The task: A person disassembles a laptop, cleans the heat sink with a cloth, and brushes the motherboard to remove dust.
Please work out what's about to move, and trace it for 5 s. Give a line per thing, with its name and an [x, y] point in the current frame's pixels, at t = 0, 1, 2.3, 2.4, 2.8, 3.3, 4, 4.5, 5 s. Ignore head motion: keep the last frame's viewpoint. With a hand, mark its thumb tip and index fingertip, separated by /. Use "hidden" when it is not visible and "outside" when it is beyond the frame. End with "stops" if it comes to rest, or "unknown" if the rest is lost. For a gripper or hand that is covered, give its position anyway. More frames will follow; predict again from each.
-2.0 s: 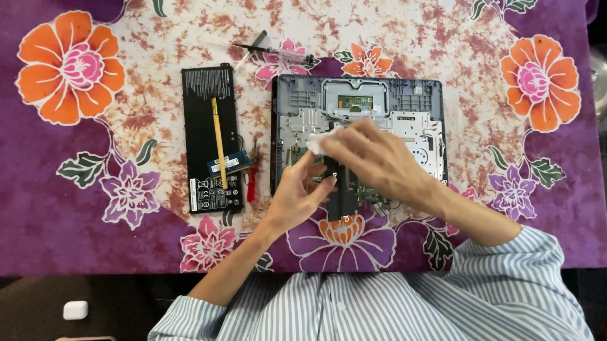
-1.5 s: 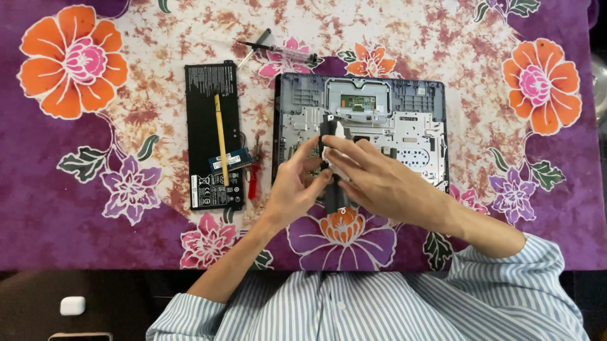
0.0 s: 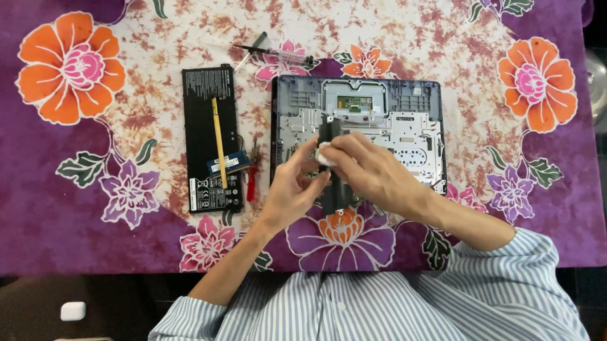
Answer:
black heat sink plate: [334, 168] [334, 167] [330, 165] [330, 161] [326, 157] [330, 159] [335, 166] stops
white cloth: [324, 153] [324, 159] [337, 143] [334, 156] [339, 164] [344, 154] [346, 146] [347, 146] [324, 167]
left hand: [327, 174]/[324, 134] [321, 178]/[324, 135] [324, 176]/[325, 133] [319, 173]/[318, 132] [315, 171]/[309, 129] [317, 173]/[312, 130] [328, 178]/[328, 133] [322, 179]/[320, 135] [322, 183]/[325, 133]
right hand: [333, 161]/[324, 156] [330, 170]/[324, 163] [350, 151]/[339, 145] [346, 163]/[334, 156] [349, 172]/[338, 166] [355, 161]/[344, 154] [357, 155]/[344, 145] [360, 154]/[344, 145] [339, 175]/[322, 172]

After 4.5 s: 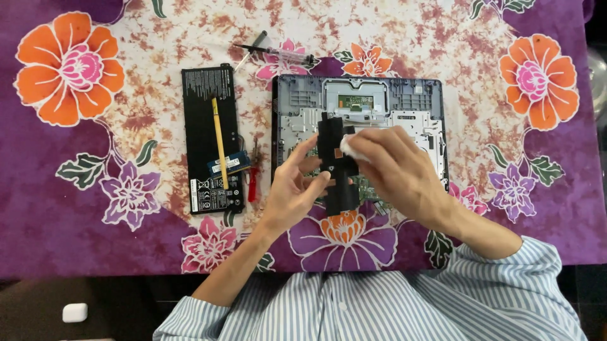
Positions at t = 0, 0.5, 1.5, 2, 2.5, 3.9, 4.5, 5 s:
black heat sink plate: [338, 165] [339, 165] [340, 165] [334, 160] [336, 162] [325, 152] stops
white cloth: [349, 146] [326, 167] [330, 173] [341, 147] [342, 141] [338, 165] [348, 166] [344, 175]
left hand: [323, 179]/[321, 135] [323, 183]/[326, 133] [323, 176]/[323, 135] [320, 168]/[313, 129] [327, 170]/[318, 129] [318, 164]/[304, 124] [320, 164]/[303, 124] [317, 162]/[298, 125]
right hand: [361, 154]/[346, 144] [341, 175]/[324, 172] [348, 172]/[330, 179] [350, 151]/[340, 151] [350, 144]/[338, 143] [352, 173]/[336, 173] [361, 176]/[347, 175] [355, 185]/[342, 186]

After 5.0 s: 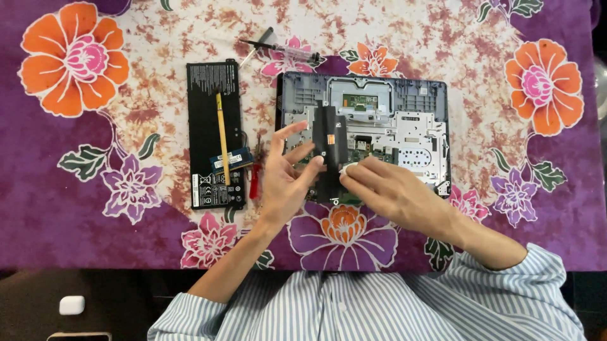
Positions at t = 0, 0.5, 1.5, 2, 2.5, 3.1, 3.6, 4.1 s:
black heat sink plate: [330, 152] [330, 151] [336, 154] [334, 154] [331, 145] [334, 150] [340, 159] [340, 158]
white cloth: [346, 172] [343, 149] [334, 163] [338, 147] [328, 192] [341, 170] [347, 139] [336, 154]
left hand: [319, 158]/[301, 121] [317, 158]/[303, 125] [323, 163]/[315, 131] [324, 161]/[312, 129] [319, 155]/[302, 122] [324, 158]/[309, 125] [331, 164]/[322, 129] [331, 168]/[325, 132]
right hand: [357, 183]/[343, 183] [354, 161]/[342, 159] [351, 175]/[335, 174] [351, 158]/[336, 156] [345, 201]/[329, 201] [358, 183]/[337, 180] [358, 151]/[347, 149] [347, 161]/[338, 161]

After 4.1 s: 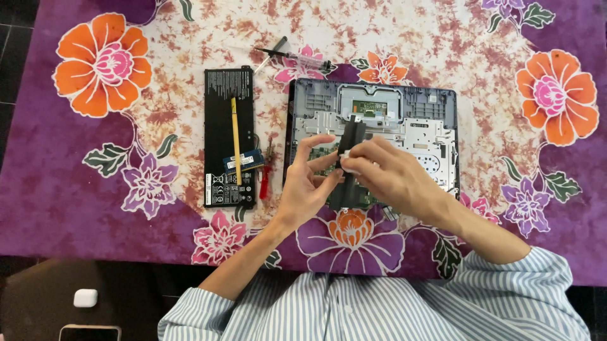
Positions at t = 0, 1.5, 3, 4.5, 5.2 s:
black heat sink plate: [349, 163] [348, 159] [342, 155] [222, 146] [283, 149]
white cloth: [345, 159] [351, 165] [354, 173] hidden hidden
yellow-handled brush: [236, 140] [236, 140] [236, 140] [246, 112] [370, 126]
left hand: [340, 172]/[334, 137] [334, 166]/[323, 131] [331, 162]/[317, 132] [221, 155]/[187, 136] [274, 157]/[256, 131]
right hand: [356, 166]/[346, 166] [362, 174]/[353, 173] [364, 182]/[356, 181] [249, 134]/[250, 140] [357, 123]/[358, 131]

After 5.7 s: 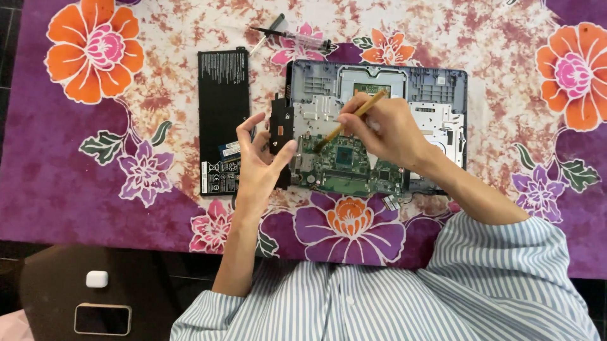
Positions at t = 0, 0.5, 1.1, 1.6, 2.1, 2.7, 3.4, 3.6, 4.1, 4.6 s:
white cloth: [372, 124] [371, 129] [370, 136] [391, 142] hidden hidden hidden hidden [461, 150] [465, 175]
yellow-handled brush: [349, 120] [348, 115] [345, 130] [367, 138] [373, 140] [389, 120] [398, 126] [406, 134] [450, 121] [445, 142]
left hand: [295, 144]/[265, 115] [303, 157]/[273, 115] [296, 153]/[276, 115] [299, 153]/[277, 115] [300, 151]/[279, 112] [302, 154]/[278, 113] [301, 154]/[278, 114] [302, 156]/[279, 115] [302, 160]/[277, 118] [300, 161]/[276, 118]
right hand: [340, 116]/[341, 120] [340, 115]/[341, 121] [339, 128]/[335, 132] [356, 136]/[359, 145] [358, 141]/[365, 149] [378, 123]/[385, 131] [386, 132]/[396, 145] [388, 142]/[402, 151] [468, 97]/[443, 117] [457, 114]/[435, 136]

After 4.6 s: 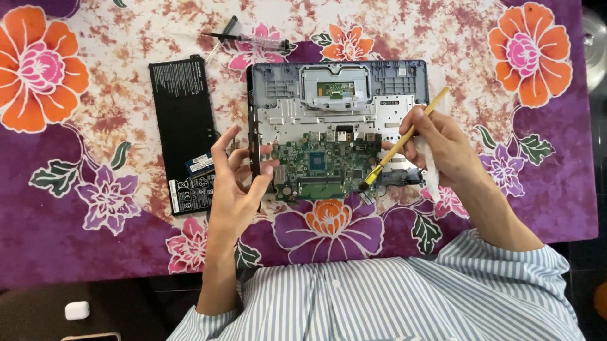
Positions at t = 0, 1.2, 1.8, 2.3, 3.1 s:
black heat sink plate: [254, 149] [278, 143] stops
yellow-handled brush: [405, 138] [404, 106] [404, 118] [409, 114] [407, 112]
left hand: [268, 170]/[237, 129] [289, 163]/[260, 117] stops
right hand: [415, 106]/[397, 130] [399, 102]/[390, 110] [394, 115]/[388, 124] [396, 110]/[388, 117] [395, 110]/[390, 115]

